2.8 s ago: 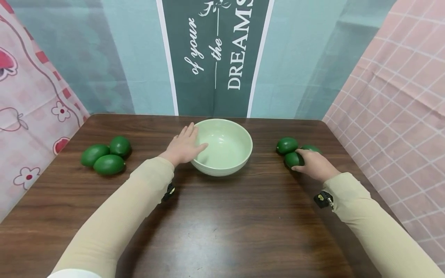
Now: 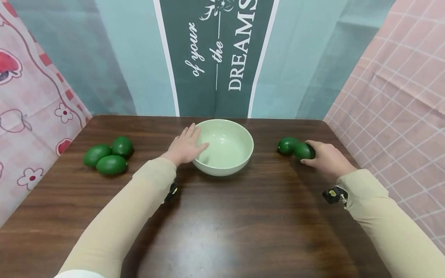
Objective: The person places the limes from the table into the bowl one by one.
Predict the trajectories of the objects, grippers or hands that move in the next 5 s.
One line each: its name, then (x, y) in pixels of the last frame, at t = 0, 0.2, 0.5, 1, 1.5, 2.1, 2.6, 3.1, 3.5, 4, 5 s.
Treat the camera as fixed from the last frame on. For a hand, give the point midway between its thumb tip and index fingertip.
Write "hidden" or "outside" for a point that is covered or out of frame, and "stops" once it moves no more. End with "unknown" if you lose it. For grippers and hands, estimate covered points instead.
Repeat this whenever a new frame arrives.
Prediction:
green lime: (304, 151) (303, 152) (302, 154) (296, 157) (299, 155) (304, 145) (304, 144) (302, 148) stops
right hand: (309, 154) (308, 153) (306, 155) (300, 158) (304, 156) (310, 145) (310, 145) (309, 149) (309, 148) (308, 148) (304, 149)

